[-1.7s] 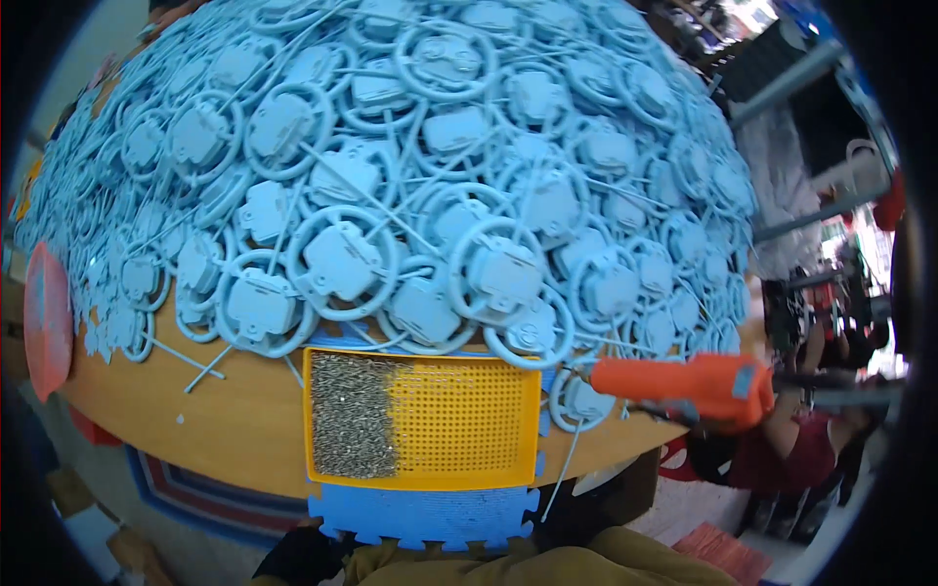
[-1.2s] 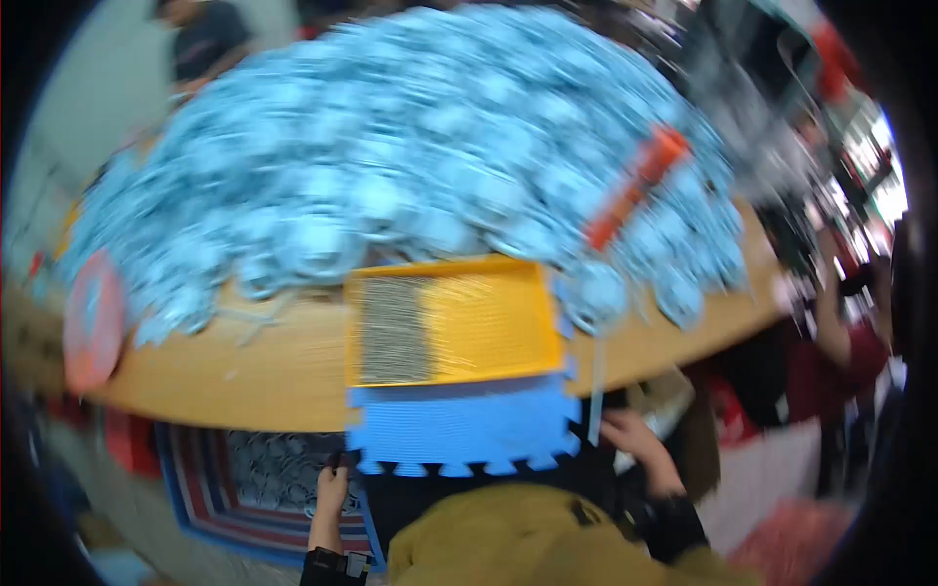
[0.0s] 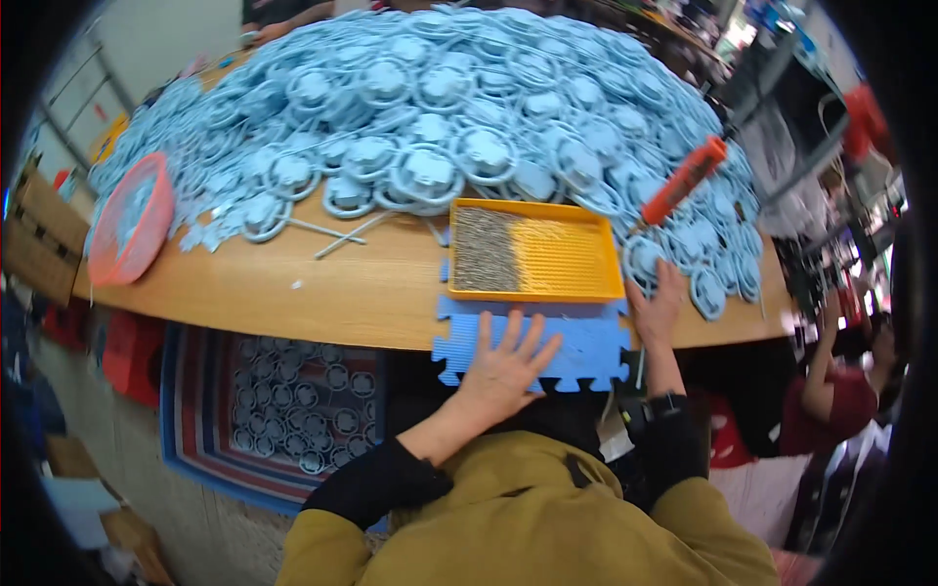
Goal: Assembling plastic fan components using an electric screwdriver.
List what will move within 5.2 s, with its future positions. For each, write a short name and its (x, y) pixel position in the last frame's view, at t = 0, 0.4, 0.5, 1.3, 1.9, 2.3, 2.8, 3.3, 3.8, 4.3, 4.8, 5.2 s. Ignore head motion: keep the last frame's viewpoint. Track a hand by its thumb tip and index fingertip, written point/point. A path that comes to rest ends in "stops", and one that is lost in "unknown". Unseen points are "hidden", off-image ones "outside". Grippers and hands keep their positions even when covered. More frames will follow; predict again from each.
orange electric screwdriver: (682, 182) (682, 182) (682, 182) (682, 182) (696, 190) (693, 178) (652, 172) (651, 173) (642, 227) (620, 250) (644, 242) (763, 243)
blue plastic ring part with rod: (575, 158) (575, 158) (575, 158) (575, 158) (588, 166) (419, 313) (490, 339) (516, 333) (525, 332) (523, 335) (499, 341) hidden
left hand: (540, 395)/(559, 339) (528, 358)/(520, 307) (476, 290)/(448, 265) (464, 253)/(462, 250) (584, 184)/(598, 151) (425, 328)/(395, 287) (494, 383)/(468, 318) (529, 371)/(499, 318) (538, 361)/(510, 313) (540, 361)/(513, 315) (496, 375)/(468, 324) (625, 346)/(629, 300)
right hand: (631, 283)/(660, 260) (639, 290)/(665, 260) (637, 293)/(664, 261) (608, 320)/(620, 277) (668, 217)/(674, 185) (645, 186)/(647, 167) (619, 167)/(621, 166) (617, 167)/(620, 168) (651, 244)/(620, 226) (606, 292)/(585, 266) (660, 274)/(618, 251) (740, 236)/(742, 229)

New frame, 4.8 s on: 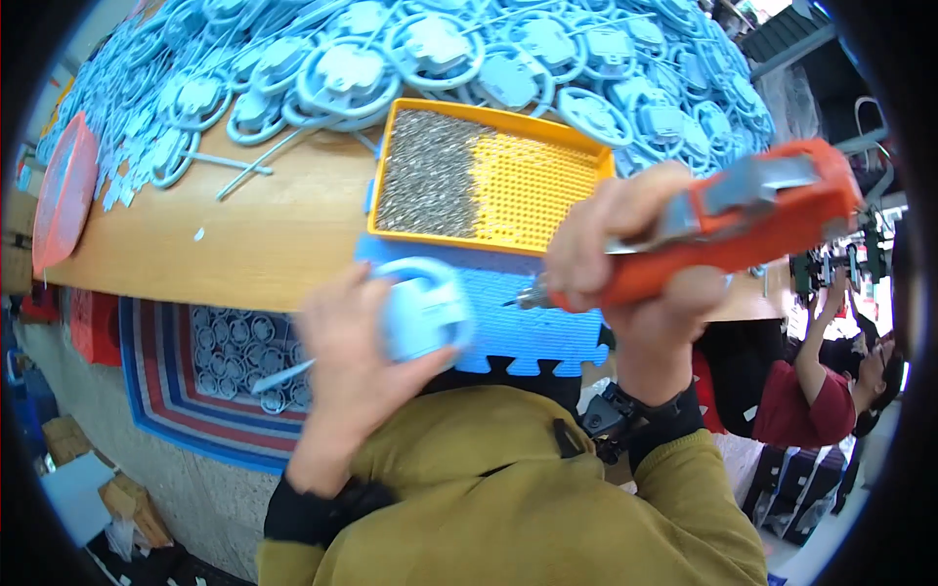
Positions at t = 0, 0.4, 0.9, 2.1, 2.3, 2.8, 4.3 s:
orange electric screwdriver: (711, 227) (806, 225) (821, 290) (672, 95) (673, 94) (689, 192) (782, 282)
blue plastic ring part with rod: (680, 198) (680, 198) (718, 225) (463, 301) (464, 302) (464, 303) hidden
left hand: (423, 349)/(378, 284) (605, 314)/(617, 253) (679, 246)/(696, 190) (461, 348)/(445, 271) (466, 346)/(444, 267) (470, 330)/(448, 268) (586, 150)/(588, 126)
right hand: (716, 296)/(621, 203) (790, 205)/(787, 193) (808, 276)/(806, 255) (630, 62)/(625, 78) (630, 62)/(626, 77) (602, 226)/(583, 207) (781, 286)/(759, 245)

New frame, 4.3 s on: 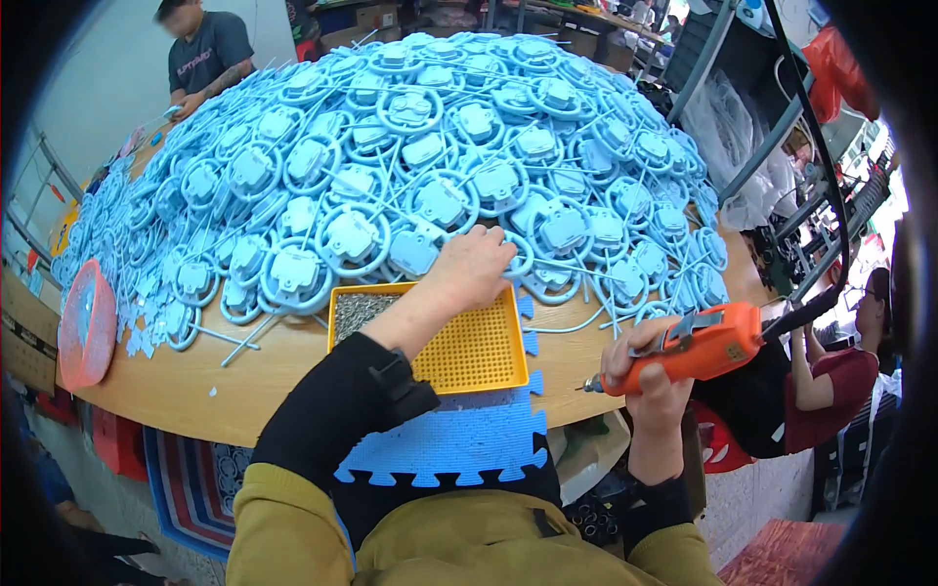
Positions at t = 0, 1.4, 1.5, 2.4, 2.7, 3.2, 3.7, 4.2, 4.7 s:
orange electric screwdriver: (689, 349) (515, 231) (520, 230) (499, 388) (517, 378) (753, 341) (767, 380) (686, 307) (504, 251)
blue plastic ring part with rod: (506, 255) (411, 434) (418, 433) (423, 432) (405, 441) hidden hidden hidden hidden
blue plastic ring part with rod: (553, 274) (553, 274) (553, 274) (553, 274) (553, 274) (553, 274) (636, 267) (443, 312) (397, 441)
left hand: (504, 284)/(501, 261) (416, 468)/(390, 416) (426, 465)/(401, 413) (441, 453)/(410, 410) (414, 468)/(382, 422) (535, 392)/(534, 370) (601, 264)/(591, 260) (313, 352)/(308, 350) (330, 459)/(322, 457)
right hand: (652, 370)/(643, 332) (470, 228)/(479, 230) (472, 227)/(482, 229) (407, 429)/(427, 409) (448, 439)/(446, 388) (723, 340)/(720, 320) (734, 387)/(738, 359) (648, 311)/(644, 288) (456, 256)/(459, 250)

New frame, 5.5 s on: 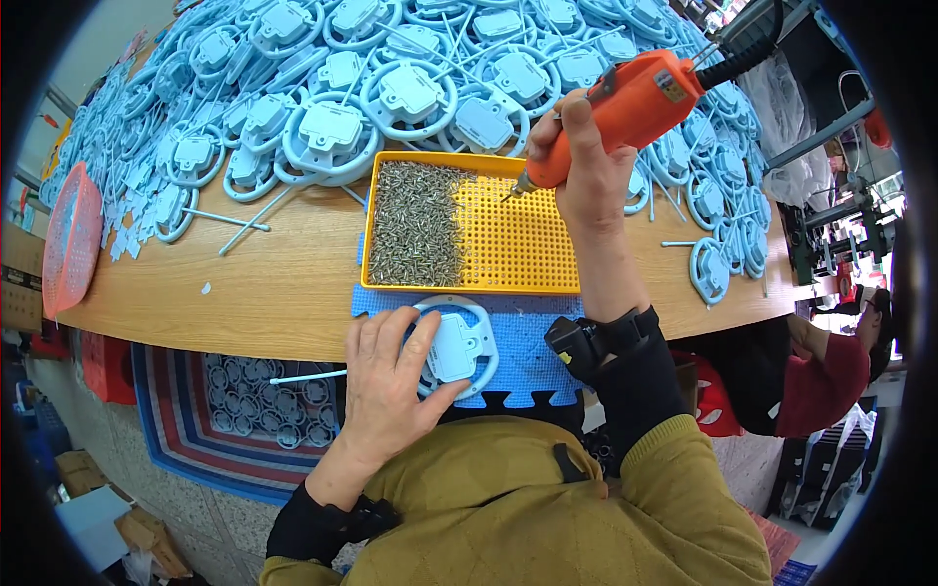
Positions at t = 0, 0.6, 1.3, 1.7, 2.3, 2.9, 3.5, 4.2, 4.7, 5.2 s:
orange electric screwdriver: (619, 114) (671, 119) (621, 277) (673, 145) (626, 106) (704, 311) (548, 385) (651, 339) (676, 221) (699, 197)
blue plastic ring part with rod: (451, 347) (455, 346) (463, 342) (294, 319) (266, 305) (266, 305) (266, 305) (266, 305) hidden hidden
blue plastic ring part with rod: (328, 132) (328, 132) (328, 132) (328, 132) (327, 133) (461, 352) (450, 362) (419, 352) (207, 409) hidden
left hand: (453, 382)/(434, 319) (467, 376)/(443, 314) (478, 372)/(447, 309) (311, 346)/(266, 295) (340, 150)/(303, 109) (462, 387)/(447, 325) (473, 380)/(453, 305) (417, 384)/(400, 317) (226, 427)/(192, 368) (427, 142)/(430, 67)
right hand: (574, 99)/(566, 105) (653, 100)/(604, 95) (510, 333)/(517, 277) (619, 135)/(621, 115) (585, 94)/(577, 100) (803, 364)/(655, 248) (425, 461)/(435, 368) (722, 388)/(589, 301) (700, 251)/(622, 197) (689, 231)/(651, 169)

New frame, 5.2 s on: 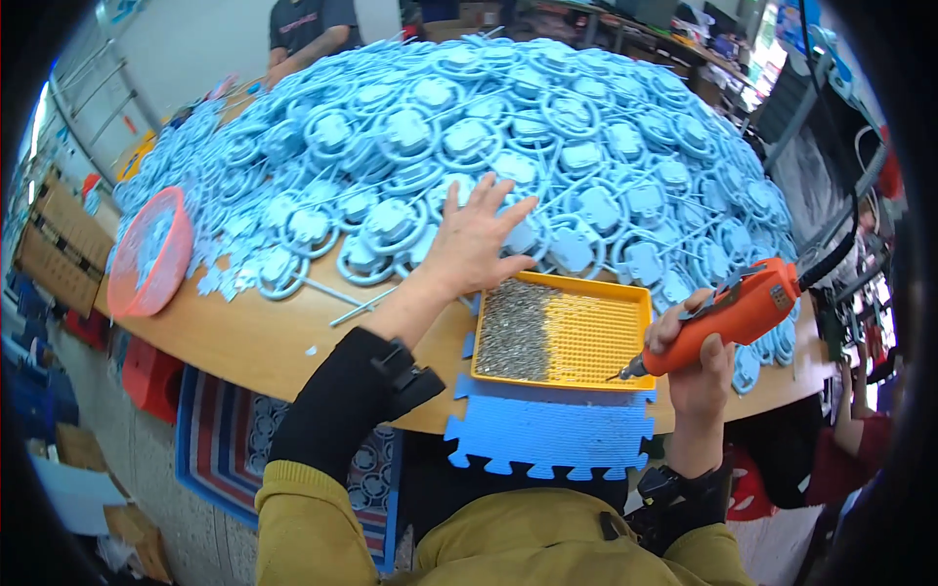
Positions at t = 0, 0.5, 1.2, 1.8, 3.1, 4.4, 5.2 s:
orange electric screwdriver: (721, 316) (746, 315) (696, 244) (681, 239) (695, 388) (687, 253) (716, 269)
blue plastic ring part with rod: (513, 231) (525, 245) (589, 368) (537, 437) (555, 430) hidden hidden
blue plastic ring part with rod: hidden (364, 323) (364, 323) (364, 323) (364, 323) (356, 323) (537, 435)
left hand: (525, 261)/(532, 199) (537, 264)/(550, 214) (560, 391)/(623, 312) (532, 466)/(518, 414) (564, 450)/(559, 407) (354, 332)/(325, 304) (519, 461)/(547, 417)
right hand: (712, 341)/(692, 297) (730, 334)/(713, 296) (668, 233)/(661, 231) (650, 231)/(649, 235) (682, 421)/(632, 380) (663, 245)/(648, 244) (706, 258)/(683, 250)

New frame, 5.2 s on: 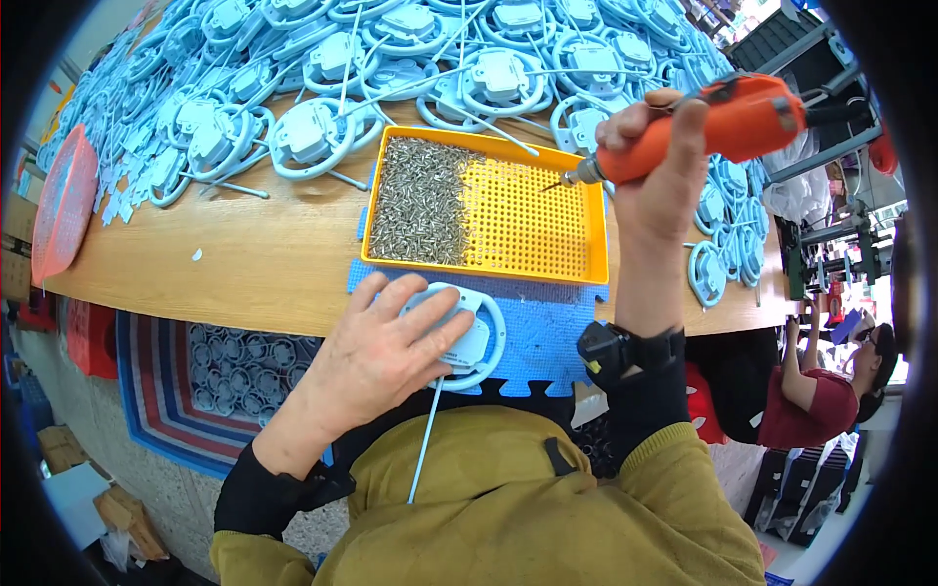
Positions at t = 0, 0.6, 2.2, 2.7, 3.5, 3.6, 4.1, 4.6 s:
orange electric screwdriver: (703, 129) (714, 260) (682, 115) (656, 102) (750, 152) (750, 180) (739, 251) (705, 290)
blue plastic ring part with rod: (312, 135) (312, 135) (312, 135) (323, 132) (443, 346) (486, 332) (488, 344) (484, 329)
left hand: (437, 372)/(467, 313) (469, 314)/(465, 309) (265, 370)/(221, 311) (319, 172)/(310, 106) (427, 379)/(447, 317) (480, 348)/(498, 283) (495, 308)/(497, 296) (483, 365)/(472, 296)
right hand: (691, 107)/(655, 100) (785, 297)/(632, 198) (654, 105)/(621, 96) (626, 85)/(603, 88) (765, 139)/(700, 110) (795, 186)/(715, 136) (797, 296)/(673, 198) (705, 350)/(597, 256)

